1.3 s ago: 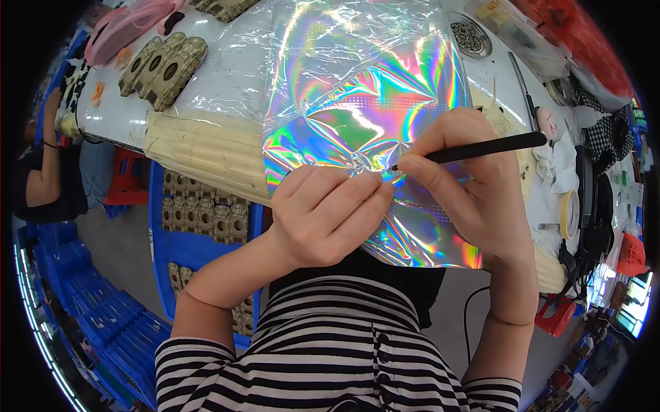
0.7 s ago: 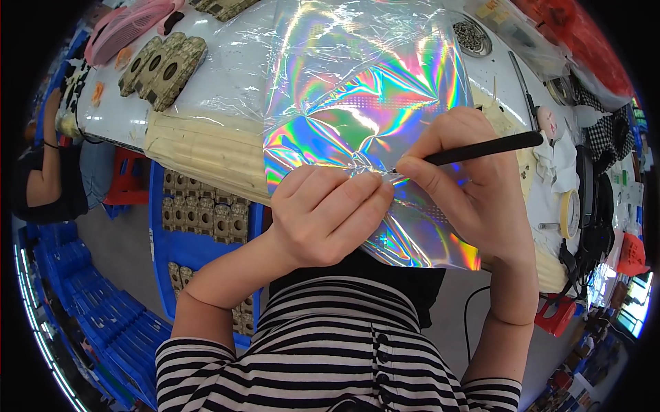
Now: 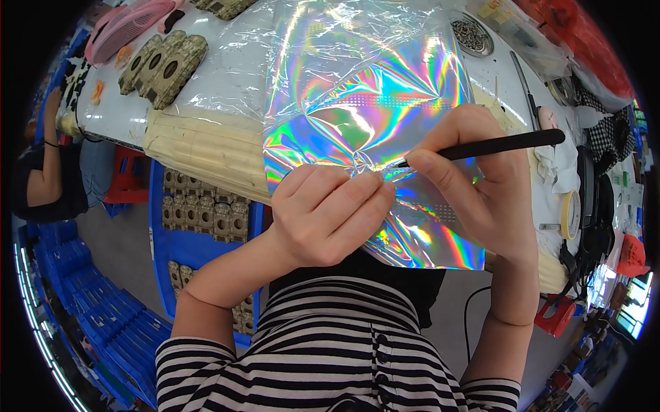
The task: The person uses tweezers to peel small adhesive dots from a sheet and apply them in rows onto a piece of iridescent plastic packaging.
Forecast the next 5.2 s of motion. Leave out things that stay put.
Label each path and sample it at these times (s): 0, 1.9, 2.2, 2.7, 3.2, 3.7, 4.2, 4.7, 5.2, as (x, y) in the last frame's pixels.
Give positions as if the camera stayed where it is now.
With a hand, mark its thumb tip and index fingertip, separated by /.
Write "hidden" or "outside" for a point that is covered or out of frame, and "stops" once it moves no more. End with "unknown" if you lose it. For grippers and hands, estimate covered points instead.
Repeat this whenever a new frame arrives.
iridescent blue and silver film sheet: (371, 139) (384, 81) (385, 84) (383, 85) stops
black tweezers: (481, 147) (496, 223) (453, 229) (470, 207) (474, 207) (464, 219) (455, 228) stops
left hand: (366, 208)/(386, 185) (369, 139)/(364, 113) (365, 136)/(361, 111) (369, 141)/(364, 113) (368, 144)/(364, 112) (366, 142)/(365, 104) stops
right hand: (411, 167)/(428, 161) (449, 204)/(470, 180) (403, 197)/(419, 175) (413, 184)/(423, 170) (422, 184)/(431, 170) (407, 191)/(421, 171) (400, 193)/(415, 174) stops

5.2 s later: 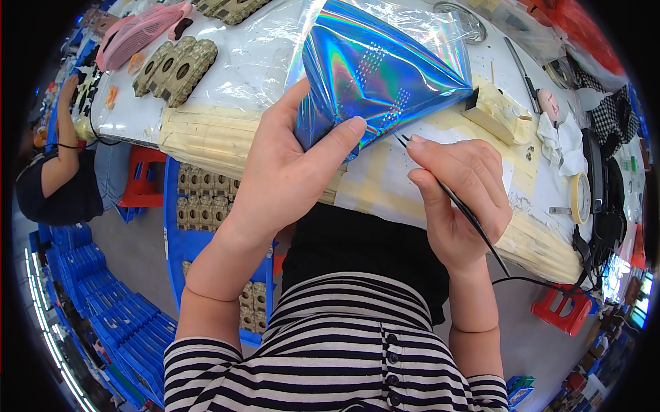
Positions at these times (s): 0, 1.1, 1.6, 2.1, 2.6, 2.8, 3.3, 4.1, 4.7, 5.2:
black tweezers: (459, 203) (460, 203) (484, 185) (420, 216) (418, 216) (419, 216) stops
left hand: (363, 122)/(359, 89) (364, 122)/(362, 89) (360, 121)/(352, 73) (363, 122)/(352, 74) (364, 121)/(353, 77) (362, 122)/(353, 75) (359, 123)/(351, 72) (360, 123)/(352, 73) (362, 127)/(358, 80) (365, 123)/(357, 80)
right hand: (402, 172)/(414, 150) (405, 171)/(418, 149) (419, 157)/(434, 132) (379, 173)/(399, 145) (379, 173)/(399, 146) unknown

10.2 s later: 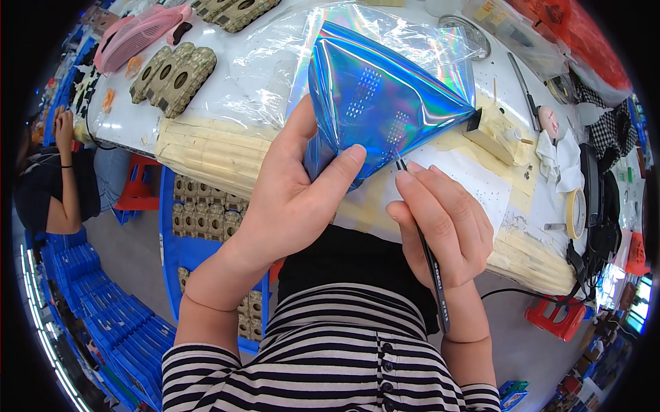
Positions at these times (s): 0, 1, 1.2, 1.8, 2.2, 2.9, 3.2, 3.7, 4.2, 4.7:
black tweezers: (426, 243) (427, 243) (429, 243) (424, 242) (443, 233) (475, 217) (474, 213) (472, 211) (475, 213) (473, 217)
left hand: (362, 150)/(357, 95) (362, 151)/(355, 96) (363, 151)/(355, 96) (362, 153)/(358, 100) (364, 153)/(360, 100) (373, 155)/(363, 103) (370, 158)/(364, 104) (368, 161)/(366, 106) (372, 159)/(365, 103) (374, 160)/(364, 104)

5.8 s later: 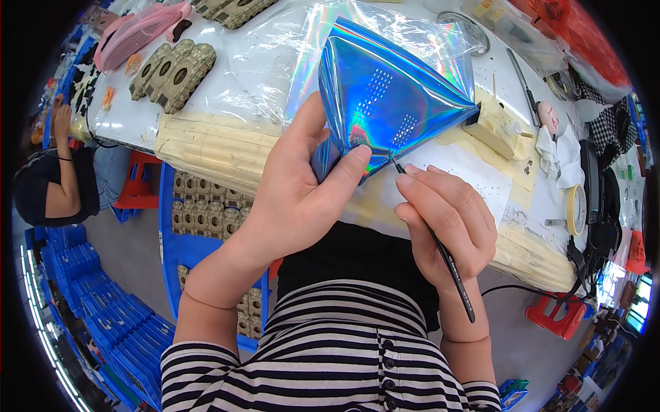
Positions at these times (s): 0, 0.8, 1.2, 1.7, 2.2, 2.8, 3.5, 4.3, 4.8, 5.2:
black tweezers: (438, 240) (436, 242) (434, 241) (442, 242) (443, 241) (440, 241) (437, 243) (437, 242) (439, 243) (486, 211)
right hand: (386, 203)/(405, 182) (382, 205)/(402, 180) (383, 203)/(400, 179) (392, 202)/(410, 182) (394, 201)/(412, 182) (390, 198)/(408, 180) (386, 203)/(406, 182) (385, 202)/(405, 181) (386, 201)/(405, 180) (434, 191)/(440, 175)

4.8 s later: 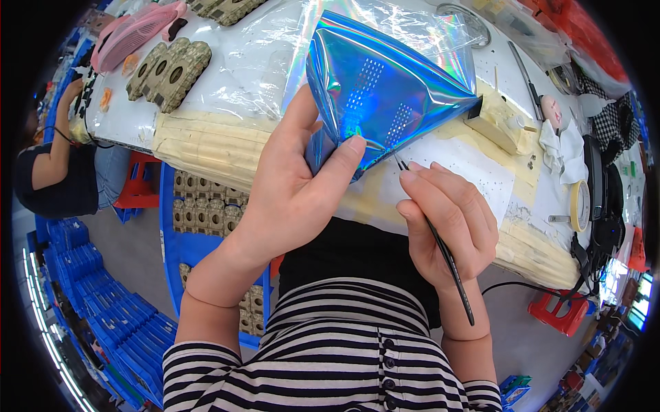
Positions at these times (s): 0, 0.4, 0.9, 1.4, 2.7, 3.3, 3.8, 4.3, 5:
black tweezers: (440, 241) (489, 208) (494, 191) (503, 166) (426, 246) (425, 244) (427, 244) stops
right hand: (386, 198)/(406, 176) (435, 187)/(441, 171) (435, 171)/(440, 166) (466, 154)/(454, 159) (379, 206)/(397, 182) (381, 203)/(396, 178) (381, 204)/(396, 180) stops

